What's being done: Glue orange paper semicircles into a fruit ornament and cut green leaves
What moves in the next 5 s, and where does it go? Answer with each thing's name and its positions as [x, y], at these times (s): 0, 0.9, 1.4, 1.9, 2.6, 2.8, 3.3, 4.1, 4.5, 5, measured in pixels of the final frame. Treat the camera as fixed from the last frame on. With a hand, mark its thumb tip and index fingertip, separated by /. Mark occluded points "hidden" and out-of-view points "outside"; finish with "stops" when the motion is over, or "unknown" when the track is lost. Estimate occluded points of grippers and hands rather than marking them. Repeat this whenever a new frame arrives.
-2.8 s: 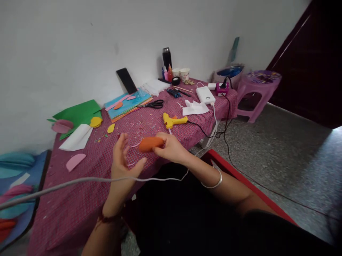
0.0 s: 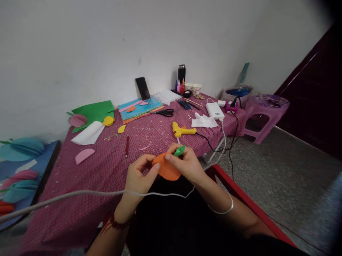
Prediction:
orange paper fruit ornament with green leaf: [167, 166] [155, 154] [158, 154] [148, 150] [138, 145] [136, 141] [137, 140] [132, 146] [127, 148] [137, 151]
left hand: [160, 164]/[159, 166] [153, 154]/[151, 152] [155, 154]/[153, 154] unknown
right hand: [165, 156]/[169, 159] [172, 151]/[167, 154] [168, 153]/[166, 151] [151, 147]/[149, 142] [140, 144]/[142, 130] [139, 138]/[136, 121] [143, 137]/[143, 133] [145, 135]/[144, 132] [132, 148]/[134, 146] [141, 150]/[141, 152]

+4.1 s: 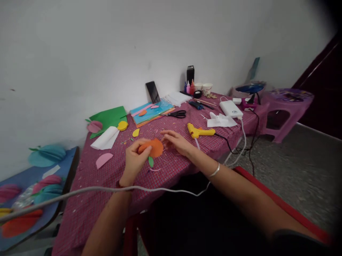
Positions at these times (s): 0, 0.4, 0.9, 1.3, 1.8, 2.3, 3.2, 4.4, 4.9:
orange paper fruit ornament with green leaf: [152, 149] [149, 151] [157, 154] [134, 145] [143, 146] [145, 145] [144, 146] [147, 147] [147, 147]
black-handled scissors: [176, 114] [176, 114] [176, 114] [176, 114] [171, 116] [179, 113] [165, 134] stops
left hand: [152, 147]/[151, 147] [149, 148]/[146, 148] [158, 153]/[158, 152] [133, 139]/[134, 138] [144, 144]/[144, 143] [144, 142]/[143, 142] [143, 145]/[143, 144] [144, 144]/[144, 145] [145, 143]/[145, 146]
right hand: [164, 137]/[161, 135] [155, 151]/[156, 148] [162, 153]/[162, 155] [208, 120]/[205, 119] [178, 117]/[173, 115] [184, 116]/[176, 113] [171, 138]/[156, 135] [171, 137]/[156, 135] unknown

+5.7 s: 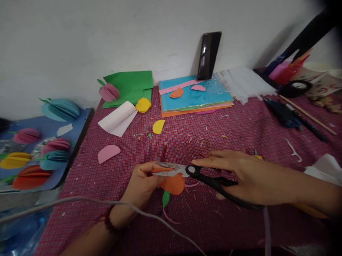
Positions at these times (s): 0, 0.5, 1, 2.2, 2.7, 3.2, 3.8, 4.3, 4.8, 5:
orange paper fruit ornament with green leaf: [172, 182] [173, 188] [174, 186] [144, 174] [162, 167] [166, 173] [161, 170] [174, 169] [175, 172] [176, 174]
black-handled scissors: [208, 178] [208, 181] [207, 180] [217, 126] stops
left hand: [172, 175]/[172, 170] [175, 175]/[171, 169] [175, 174]/[171, 171] [130, 157]/[145, 160] [154, 178]/[146, 165] [136, 163]/[148, 167] [155, 174]/[151, 163] [148, 170]/[147, 163] [171, 185]/[161, 182] [166, 185]/[160, 177]
right hand: [216, 188]/[191, 163] [213, 188]/[189, 171] [212, 182]/[191, 167] [149, 188]/[153, 183] [165, 165]/[166, 163] [173, 175]/[173, 179] [182, 179]/[181, 166] [181, 171]/[186, 168] [182, 174]/[187, 169] [182, 174]/[187, 169]

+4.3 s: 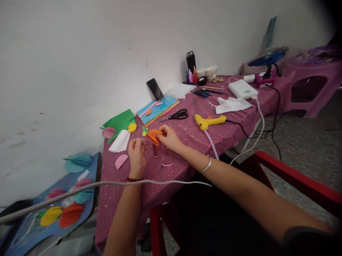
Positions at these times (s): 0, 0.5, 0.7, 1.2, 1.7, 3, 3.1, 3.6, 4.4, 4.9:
orange paper fruit ornament with green leaf: [154, 137] [154, 136] [155, 136] [156, 138] [155, 138] [155, 140] [155, 140] [154, 137] [151, 142] [149, 142]
left hand: [141, 139]/[141, 140] [155, 142]/[151, 145] [152, 141]/[150, 143] [149, 141]/[149, 136] [158, 145]/[150, 133] [153, 144]/[155, 144] [152, 144]/[155, 143] [153, 144]/[152, 140] [146, 142]/[149, 144] [146, 142]/[148, 142]
right hand: [159, 136]/[159, 133] [159, 137]/[159, 133] [158, 136]/[160, 133] [157, 137]/[160, 134] [158, 136]/[159, 133] [156, 144]/[154, 137] [156, 144]/[154, 138] [157, 142]/[154, 136] [154, 138]/[153, 137] [152, 141]/[153, 137]

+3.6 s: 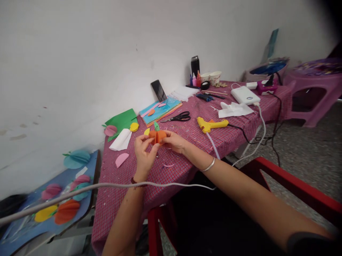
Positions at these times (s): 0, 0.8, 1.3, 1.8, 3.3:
orange paper fruit ornament with green leaf: [157, 137] [153, 141] [152, 141] [154, 142] [155, 137]
left hand: [156, 144]/[155, 140] [149, 142]/[152, 143] [148, 141]/[151, 142] [152, 142]/[146, 140] [156, 143]/[155, 141]
right hand: [160, 142]/[156, 136] [158, 138]/[156, 137] [156, 141]/[156, 137] [157, 136]/[159, 136] [159, 135]/[161, 136]

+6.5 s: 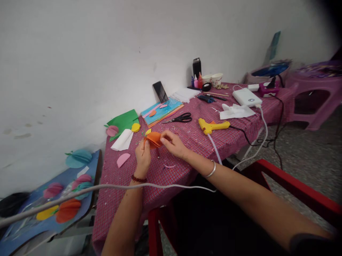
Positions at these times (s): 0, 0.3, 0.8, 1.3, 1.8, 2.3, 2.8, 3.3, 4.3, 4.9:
orange paper fruit ornament with green leaf: [153, 139] [154, 139] [152, 139] [157, 141] [152, 139] [151, 142] [151, 143] [153, 142] [153, 144] [159, 145]
left hand: [149, 141]/[153, 140] [154, 143]/[154, 140] [153, 143]/[153, 143] [155, 143]/[156, 145] [153, 143]/[152, 142] [153, 146]/[154, 145] [153, 145]/[153, 143] [155, 144]/[154, 140] [155, 146]/[155, 143] [156, 148]/[159, 148]
right hand: [160, 139]/[161, 141] [158, 143]/[159, 141] [157, 146]/[157, 140] [163, 137]/[160, 137] [159, 140]/[159, 142] [156, 147]/[156, 145] [158, 146]/[158, 145] [161, 141]/[162, 142] [163, 142]/[155, 142] [160, 144]/[161, 144]

